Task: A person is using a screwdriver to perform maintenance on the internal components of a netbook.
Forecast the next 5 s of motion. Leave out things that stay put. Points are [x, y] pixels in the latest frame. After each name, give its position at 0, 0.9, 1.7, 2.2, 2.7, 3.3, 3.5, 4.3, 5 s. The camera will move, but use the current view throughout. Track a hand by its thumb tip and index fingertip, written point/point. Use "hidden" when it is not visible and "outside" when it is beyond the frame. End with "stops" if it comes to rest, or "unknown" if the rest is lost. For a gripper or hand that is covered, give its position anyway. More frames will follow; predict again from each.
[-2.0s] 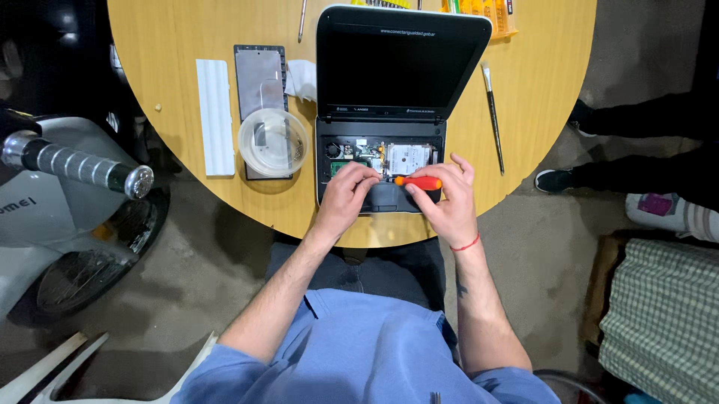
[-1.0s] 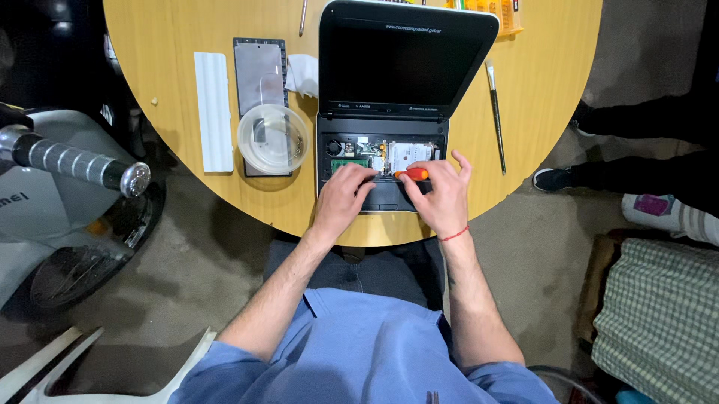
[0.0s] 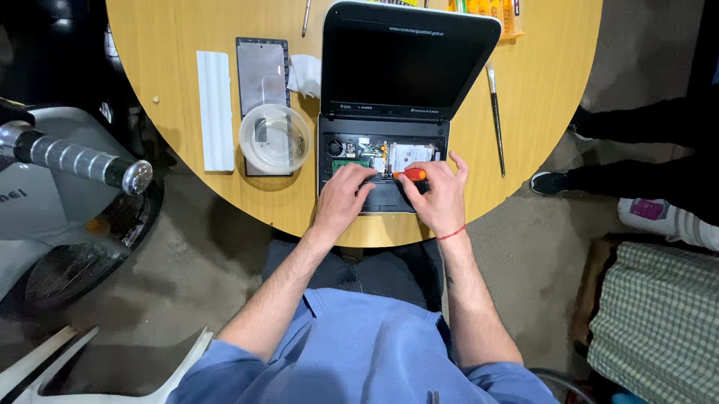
red and orange screwdriver: [409, 174] [405, 176] [403, 172] [402, 174] [402, 173] [399, 171] [400, 169] [388, 165] [387, 168]
left hand: [374, 183]/[377, 173] [377, 184]/[378, 176] [379, 185]/[376, 176] [379, 185]/[377, 179] [374, 176]/[383, 172] [408, 182]/[402, 168] [404, 179]/[401, 166] [392, 174]/[387, 161] [390, 175]/[386, 162]
right hand: [401, 177]/[408, 171] [397, 178]/[404, 172] [396, 176]/[401, 169] [397, 178]/[401, 171] [397, 177]/[401, 171] [402, 177]/[402, 168] [402, 174]/[401, 166] [450, 163]/[453, 153] [454, 163]/[456, 154]

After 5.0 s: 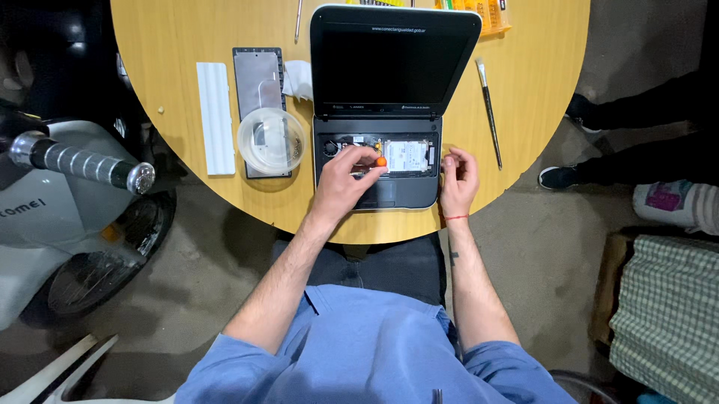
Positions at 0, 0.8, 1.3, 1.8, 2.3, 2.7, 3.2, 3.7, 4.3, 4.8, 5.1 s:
red and orange screwdriver: [380, 163] [414, 157] [423, 158] [422, 162] [428, 168] [426, 181] [422, 179] [423, 176] [413, 171] stops
left hand: [383, 170]/[379, 157] [367, 156]/[371, 146] [390, 174]/[389, 164] [384, 168]/[385, 165] [382, 171]/[379, 167] [385, 175]/[381, 172] [383, 176]/[383, 174] [384, 175]/[383, 172] [374, 180]/[372, 168] [374, 183]/[372, 182] [373, 183]/[372, 182]
right hand: [449, 157]/[450, 149] [411, 163]/[418, 150] [423, 160]/[429, 148] [422, 165]/[428, 151] [424, 170]/[433, 160] [419, 182]/[433, 174] [415, 183]/[426, 170] [416, 178]/[430, 168] [410, 171]/[417, 164] [410, 171]/[416, 170] [404, 170]/[411, 168]

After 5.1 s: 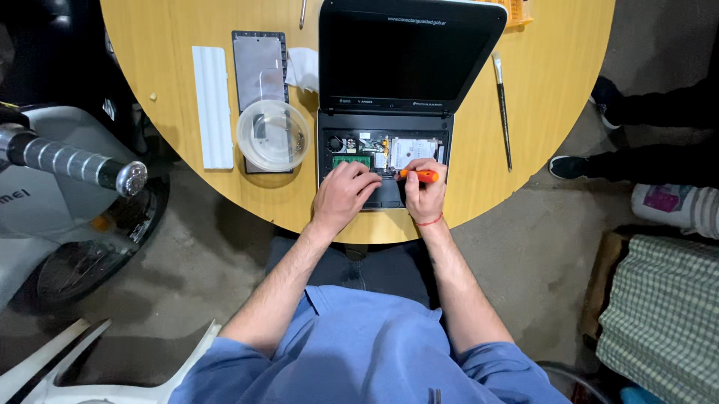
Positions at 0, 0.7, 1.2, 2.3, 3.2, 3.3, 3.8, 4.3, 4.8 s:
left hand: [378, 183]/[376, 181] [378, 181]/[376, 181] [379, 183]/[376, 182] [377, 183]/[376, 183] [383, 175]/[387, 170] [383, 175]/[387, 172] [383, 171]/[386, 169] [384, 172]/[386, 168] [385, 174]/[384, 162]
right hand: [410, 170]/[418, 168] [407, 171]/[414, 169] [404, 167]/[413, 166] [399, 166]/[407, 165] [424, 162]/[426, 160] [425, 162]/[426, 160] [421, 167]/[425, 163] [417, 170]/[423, 164] [422, 166]/[426, 161]

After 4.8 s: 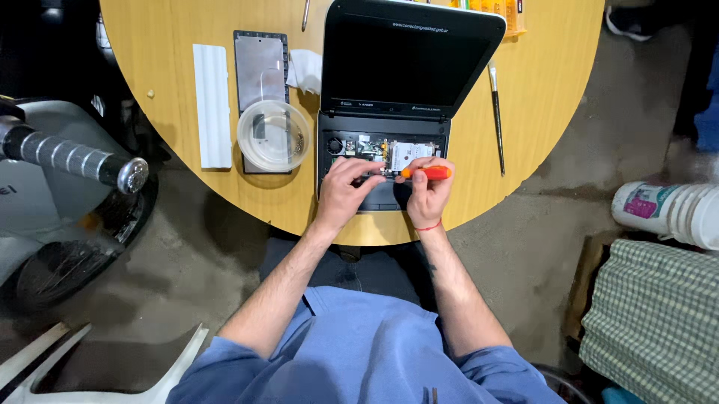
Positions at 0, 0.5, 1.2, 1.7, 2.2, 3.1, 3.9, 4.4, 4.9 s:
red and orange screwdriver: [425, 173] [415, 174] [409, 174] [409, 169] [407, 170] [423, 170] stops
left hand: [384, 177]/[383, 164] [372, 179]/[374, 175] [372, 178]/[371, 176] [372, 179]/[371, 177] [371, 179]/[371, 177] [380, 180]/[380, 168] [382, 177]/[383, 173] [385, 176]/[385, 171] [375, 178]/[374, 168]
right hand: [420, 169]/[424, 165] [413, 169]/[414, 164] [403, 172]/[406, 168] [404, 165]/[408, 163] [401, 167]/[406, 165] [424, 166]/[422, 163] [422, 169]/[423, 165] [429, 169]/[428, 163] [423, 165]/[424, 163]

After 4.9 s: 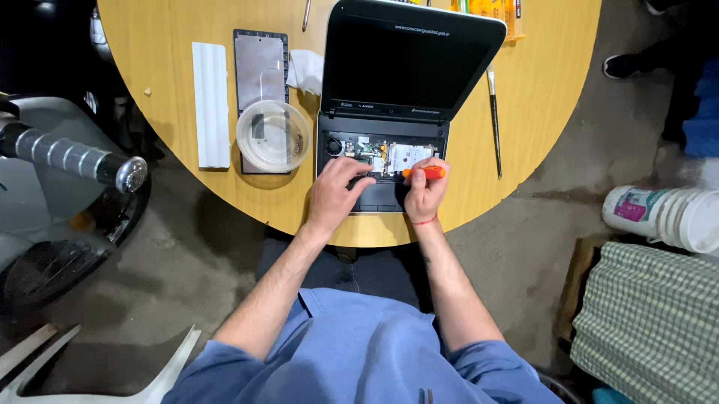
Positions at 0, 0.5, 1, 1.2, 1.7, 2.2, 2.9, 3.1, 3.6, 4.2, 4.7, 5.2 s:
red and orange screwdriver: [422, 173] [408, 175] [403, 173] [402, 172] [404, 172] [406, 172] [410, 171] [422, 168] [422, 175] [452, 173] stops
left hand: [374, 180]/[374, 169] [371, 179]/[371, 173] [371, 179]/[370, 172] [371, 179]/[370, 173] [371, 179]/[370, 173] [372, 180]/[370, 174] [371, 180]/[370, 174] [374, 180]/[373, 171] [385, 181]/[385, 174] [305, 151]/[305, 150] [299, 150]/[297, 147] [261, 154]/[244, 139]
right hand: [422, 167]/[423, 164] [401, 172]/[405, 171] [393, 170]/[400, 171] [392, 170]/[399, 169] [393, 169]/[399, 169] [398, 169]/[402, 168] [405, 166]/[409, 165] [423, 164]/[421, 162] [427, 174]/[424, 166] [448, 171]/[459, 169] [448, 172]/[460, 166] [443, 174]/[456, 163]

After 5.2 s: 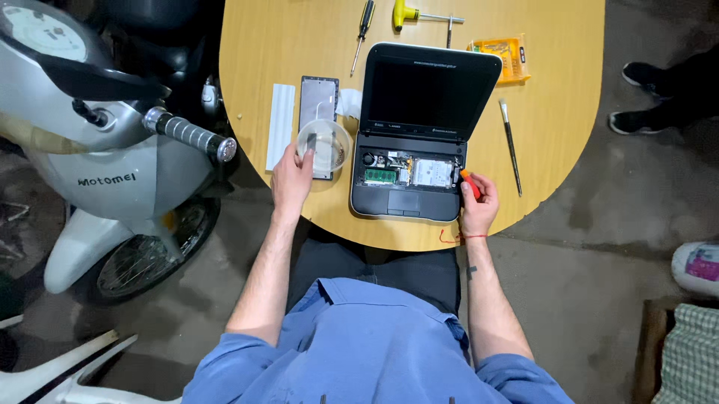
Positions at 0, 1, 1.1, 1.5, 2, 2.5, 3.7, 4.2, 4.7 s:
red and orange screwdriver: [470, 183] [465, 198] [462, 206] [447, 241] [437, 258] [433, 256] [436, 236] [456, 224] [456, 200]
round clear plastic container: [324, 147] [382, 187] [392, 193] [410, 223] [408, 237] [408, 235] [406, 233] [408, 233] [394, 210]
left hand: [312, 152]/[301, 144] [358, 184]/[362, 170] [363, 186]/[371, 174] [387, 212]/[391, 198] [381, 221]/[388, 208] [383, 217]/[388, 204] [385, 217]/[390, 203] [386, 218]/[391, 204] [370, 203]/[372, 192]
right hand: [463, 181]/[475, 172] [458, 201]/[479, 189] [455, 209]/[475, 197] [431, 243]/[450, 235] [426, 261]/[436, 249] [422, 257]/[430, 249] [424, 236]/[437, 229] [448, 225]/[465, 217] [459, 200]/[462, 194]

